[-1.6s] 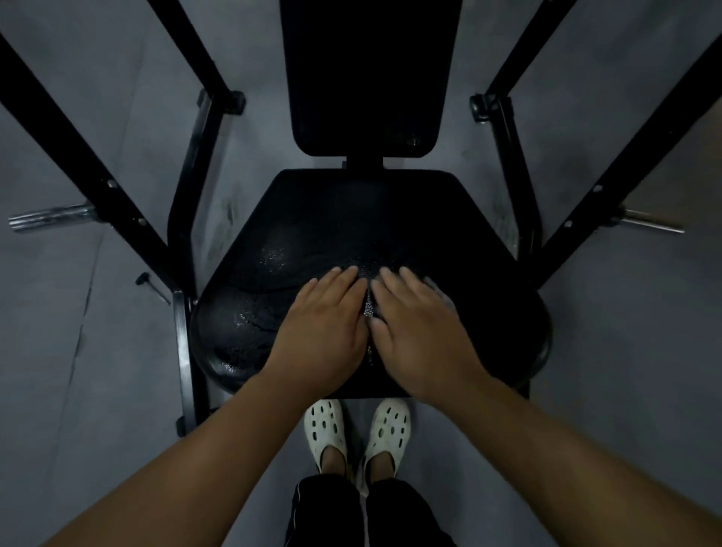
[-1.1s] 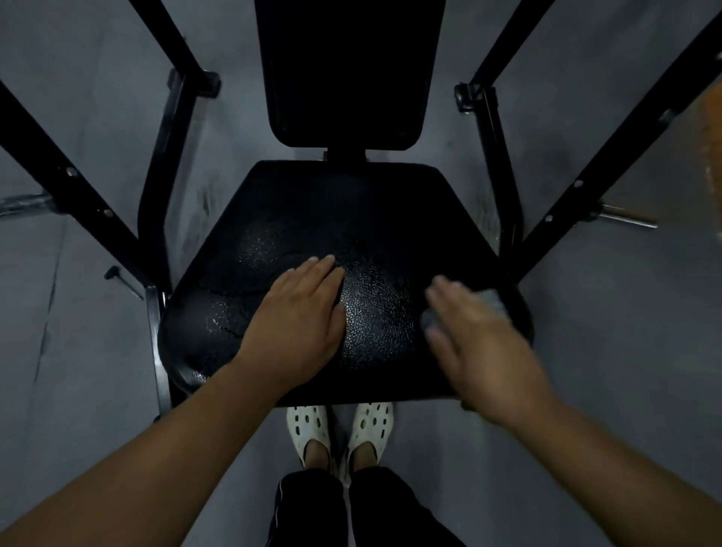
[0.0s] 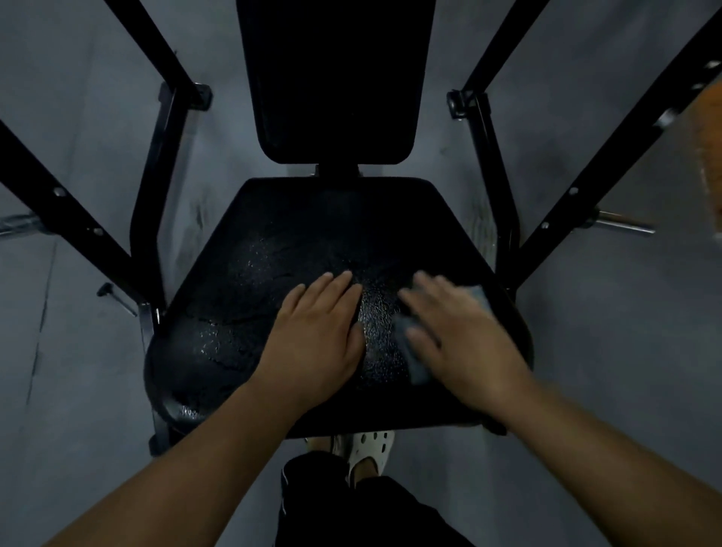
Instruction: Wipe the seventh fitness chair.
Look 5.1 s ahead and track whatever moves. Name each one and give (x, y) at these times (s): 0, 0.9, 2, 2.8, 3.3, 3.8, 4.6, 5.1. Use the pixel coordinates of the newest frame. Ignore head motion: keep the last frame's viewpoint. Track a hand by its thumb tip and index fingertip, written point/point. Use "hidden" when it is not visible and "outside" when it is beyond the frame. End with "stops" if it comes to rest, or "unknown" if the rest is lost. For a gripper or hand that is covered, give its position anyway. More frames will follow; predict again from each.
blue-gray cleaning cloth: (440, 329) (424, 227) (374, 177) (292, 178) (235, 211) (311, 244) (258, 262) (272, 365)
left hand: (359, 321)/(356, 287) (349, 251)/(348, 230) (288, 217)/(284, 204) (240, 228)/(238, 208) (213, 251)/(216, 224) (228, 274)/(227, 250) (167, 317)/(170, 278) (213, 412)/(197, 353)
right hand: (412, 323)/(408, 287) (420, 228)/(420, 217) (361, 179)/(374, 183) (279, 186)/(287, 173) (218, 233)/(220, 223) (296, 253)/(305, 234) (240, 281)/(244, 253) (266, 415)/(260, 373)

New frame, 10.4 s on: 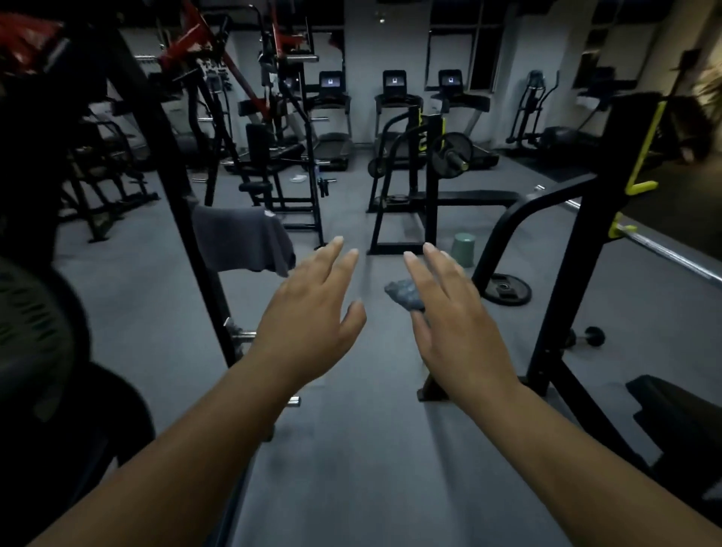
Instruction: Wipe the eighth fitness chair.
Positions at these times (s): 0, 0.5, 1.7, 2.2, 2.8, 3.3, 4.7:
blue-gray cleaning cloth: (410, 295) (400, 183) (276, 124) (190, 135) (109, 154) (75, 178) outside
left hand: (360, 296)/(351, 242) (377, 178)/(373, 154) (268, 127)/(260, 117) (187, 136)/(172, 127) (117, 156)/(98, 148) (99, 174)/(85, 168) outside
right hand: (418, 313)/(413, 256) (405, 195)/(403, 162) (279, 129)/(274, 113) (193, 139)/(183, 124) (111, 160)/(98, 141) (77, 185)/(62, 167) outside

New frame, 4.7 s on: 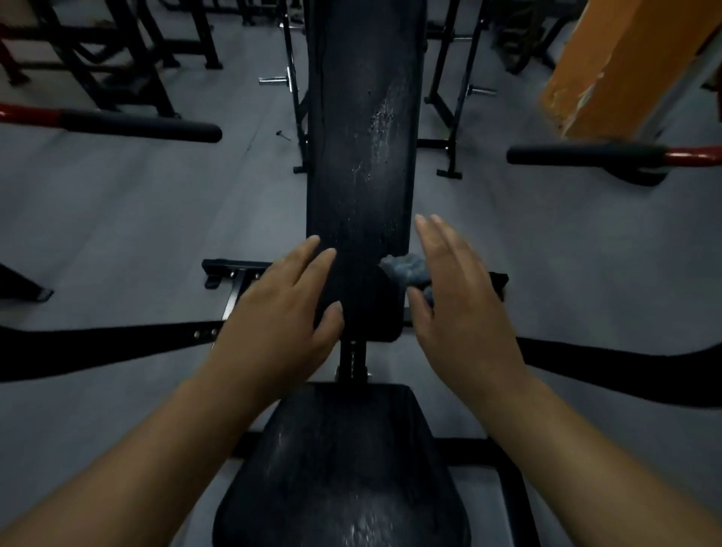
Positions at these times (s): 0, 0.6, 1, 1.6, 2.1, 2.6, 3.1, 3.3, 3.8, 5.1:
blue-gray cleaning cloth: (410, 272) (368, 94) (360, 30) (328, 6) outside (384, 42) (390, 52) (367, 89) (375, 41) (316, 83)
left hand: (339, 301)/(328, 244) (340, 94)/(337, 65) (346, 39)/(342, 9) (336, 83)/(326, 45) (343, 59)/(329, 10) (342, 62)/(328, 13) (342, 60)/(329, 11) (341, 62)/(329, 14) (331, 82)/(320, 51) (309, 130)/(309, 103)
right hand: (416, 293)/(423, 220) (372, 105)/(376, 55) (366, 40)/outside (336, 14)/outside outside (389, 61)/(382, 39) (394, 66)/(391, 45) (371, 106)/(360, 90) (376, 59)/(372, 37) (322, 111)/(311, 87)

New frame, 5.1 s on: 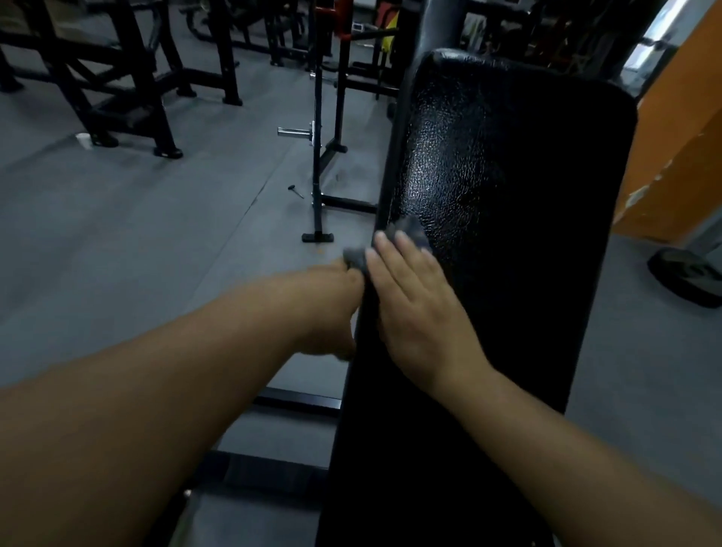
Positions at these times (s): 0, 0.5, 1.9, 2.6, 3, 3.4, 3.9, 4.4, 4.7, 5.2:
blue-gray cleaning cloth: (389, 246) (491, 316) (497, 355) (486, 383) (498, 447) (573, 539) (531, 489) (557, 498) (631, 422) (522, 379)
left hand: (363, 346)/(366, 274) (379, 343)/(377, 218) (434, 404)/(439, 327) (428, 440)/(429, 369) (495, 453)/(488, 380) (531, 469)/(517, 474) (541, 487)/(528, 473) (573, 485)/(548, 429) (487, 402)/(477, 369) (416, 389)/(432, 339)
right hand: (393, 301)/(378, 251) (506, 360)/(492, 298) (494, 395)/(473, 355) (486, 413)/(462, 370) (482, 415)/(488, 388) (552, 427)/(502, 474) (547, 452)/(497, 428) (532, 467)/(507, 460) (647, 387)/(642, 403) (462, 365)/(513, 331)

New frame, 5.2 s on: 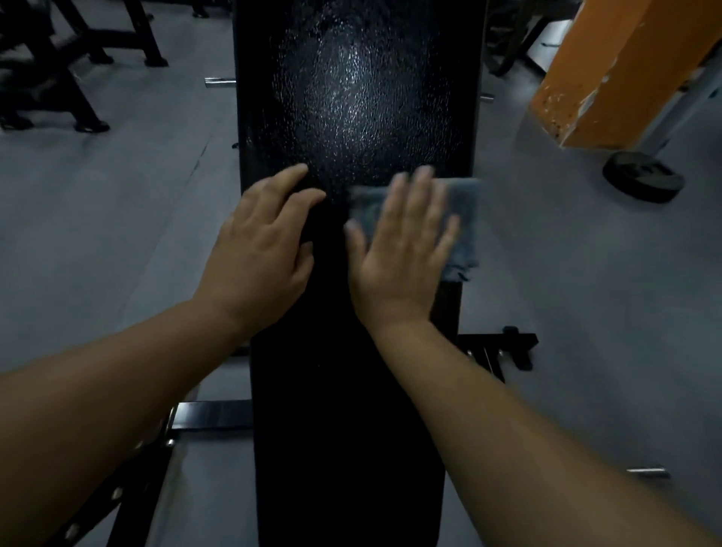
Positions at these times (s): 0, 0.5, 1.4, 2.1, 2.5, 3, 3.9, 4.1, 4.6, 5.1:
blue-gray cleaning cloth: (415, 226) (385, 287) (446, 290) (368, 309) (379, 207) (388, 221) (325, 313) (301, 243) (342, 365) (422, 320)
left hand: (304, 247)/(315, 197) (282, 292)/(275, 234) (284, 331)/(264, 259) (302, 400)/(283, 349) (298, 405)/(281, 351) (325, 370)/(284, 315) (329, 401)/(240, 354) (328, 400)/(226, 363) (336, 436)/(257, 378) (348, 431)/(287, 362)
right hand: (353, 221)/(402, 182) (340, 324)/(333, 279) (419, 304)/(400, 252) (347, 326)/(341, 306) (368, 207)/(358, 174) (396, 258)/(367, 211) (317, 354)/(284, 325) (255, 279)/(236, 230) (329, 395)/(296, 366) (407, 346)/(382, 316)

